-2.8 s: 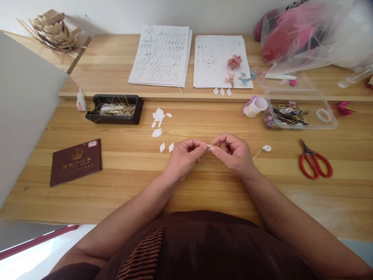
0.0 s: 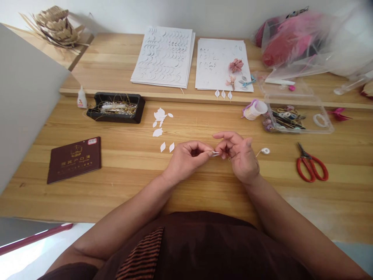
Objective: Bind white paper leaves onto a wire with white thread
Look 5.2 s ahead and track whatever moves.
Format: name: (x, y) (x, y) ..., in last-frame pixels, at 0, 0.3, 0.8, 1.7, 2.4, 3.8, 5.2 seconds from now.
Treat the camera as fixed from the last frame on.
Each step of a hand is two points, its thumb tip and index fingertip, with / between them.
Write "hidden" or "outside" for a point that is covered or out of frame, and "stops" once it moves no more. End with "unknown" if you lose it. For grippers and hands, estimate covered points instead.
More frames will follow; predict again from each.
white paper leaf on thin wire: (214, 154) (208, 147) (205, 143) (204, 141) (210, 149) (210, 150) (213, 153)
white thread: (258, 154) (257, 154) (256, 153) (201, 169) (212, 149) hidden hidden
left hand: (215, 152)/(212, 154) (210, 144)/(204, 147) (207, 140)/(200, 144) (206, 140)/(201, 143) (213, 148)/(210, 149) (200, 129)/(209, 149) (195, 130)/(201, 133)
right hand: (248, 136)/(214, 137) (218, 144)/(214, 138) (212, 149)/(214, 141) (206, 168)/(206, 170) (214, 148)/(212, 149) (212, 149)/(215, 150) (214, 148)/(220, 152)

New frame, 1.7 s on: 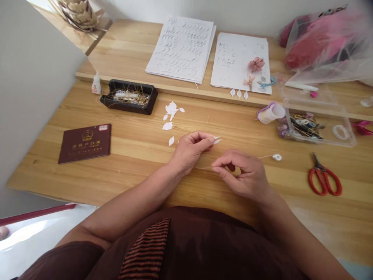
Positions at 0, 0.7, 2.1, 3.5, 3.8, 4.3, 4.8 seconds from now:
white paper leaf on thin wire: (216, 140) (221, 149) (220, 150) (224, 153) stops
white thread: (210, 167) (224, 149) hidden hidden hidden hidden hidden
left hand: (218, 138)/(212, 141) (224, 147)/(220, 149) (214, 127)/(219, 149) (209, 127)/(214, 131) (214, 134)/(216, 132) (211, 129)/(215, 136) (209, 127)/(211, 129)
right hand: (216, 167)/(216, 169) (225, 148)/(224, 149) (223, 148)/(226, 151) (226, 148)/(231, 152) stops

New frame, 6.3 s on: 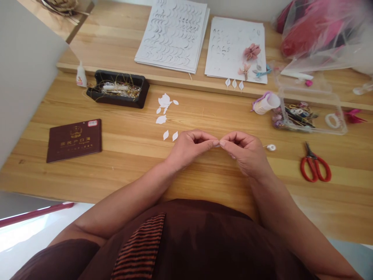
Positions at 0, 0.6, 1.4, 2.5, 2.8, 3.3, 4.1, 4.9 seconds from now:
white paper leaf on thin wire: (217, 145) (217, 142) (216, 140) (214, 141) (213, 141) (211, 138) (213, 140) (216, 144)
white thread: hidden hidden (263, 147) (221, 139) (221, 139) (219, 140) (222, 136) (224, 138)
left hand: (222, 142)/(216, 143) (218, 141)/(215, 143) (218, 135)/(210, 139) (217, 137)/(210, 140) (217, 138)/(210, 141) (214, 134)/(208, 137) (217, 136)/(211, 140) (219, 141)/(214, 143)
right hand: (219, 141)/(223, 145) (218, 141)/(221, 145) (214, 146)/(217, 146) (222, 135)/(225, 143) (222, 135)/(225, 142) (220, 141)/(225, 148) (225, 136)/(226, 139) (227, 135)/(227, 137)

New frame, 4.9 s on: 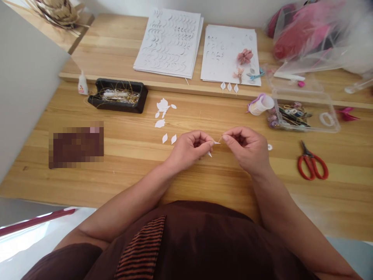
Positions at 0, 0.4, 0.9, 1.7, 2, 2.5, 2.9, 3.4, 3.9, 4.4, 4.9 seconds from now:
white paper leaf on thin wire: (213, 145) (207, 138) (214, 148) (212, 145) (214, 148) (212, 142) (210, 140) (210, 141) (210, 141) (210, 142) (206, 135)
white thread: (221, 139) (213, 140) (221, 142) (219, 142) (220, 143) (218, 139) (213, 143) (217, 139) (217, 139) (217, 137) (210, 141)
left hand: (216, 142)/(211, 145) (209, 136)/(205, 139) (216, 146)/(212, 148) (213, 143)/(209, 145) (216, 146)/(213, 149) (215, 139)/(209, 142) (212, 135)/(205, 138) (214, 137)/(205, 140) (213, 138)/(206, 141) (213, 139)/(206, 142) (208, 135)/(202, 137)
right hand: (223, 136)/(223, 138) (216, 146)/(216, 148) (222, 137)/(223, 139) (221, 140)/(221, 143) (221, 140)/(222, 142) (216, 140)/(219, 144) (212, 143)/(215, 148) (219, 134)/(213, 147) (218, 135)/(218, 142) (217, 133)/(218, 138) (212, 145)/(213, 148)

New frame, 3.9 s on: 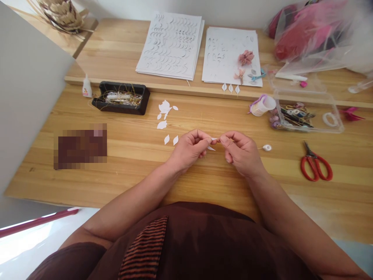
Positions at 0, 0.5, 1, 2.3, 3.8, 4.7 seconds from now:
right hand: (219, 136)/(220, 143) (219, 134)/(220, 139) (214, 146)/(215, 149) (219, 145)/(218, 149) (217, 145)/(213, 142) (216, 146)/(212, 143)

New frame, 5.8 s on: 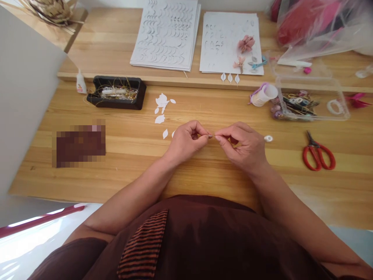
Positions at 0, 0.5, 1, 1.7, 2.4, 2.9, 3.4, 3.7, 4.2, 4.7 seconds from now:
white paper leaf on thin wire: (210, 136) (213, 139) (209, 133) (210, 137) (214, 141) (208, 133) (211, 138) (216, 144) (209, 135) (212, 138)
left hand: (211, 138)/(205, 137) (217, 137)/(207, 137) (211, 133)/(203, 132) (215, 134)/(206, 135) (218, 142)/(208, 140) (213, 130)/(203, 132) (214, 139)/(206, 137) (220, 144)/(211, 143) (214, 131)/(204, 133) (216, 138)/(206, 137)
right hand: (219, 136)/(214, 138) (217, 133)/(217, 134) (217, 141)/(216, 144) (214, 136)/(217, 138) (220, 133)/(221, 135) (212, 139)/(215, 143) (216, 143)/(215, 145) (217, 136)/(219, 139) (211, 142)/(215, 146) (216, 143)/(215, 145)

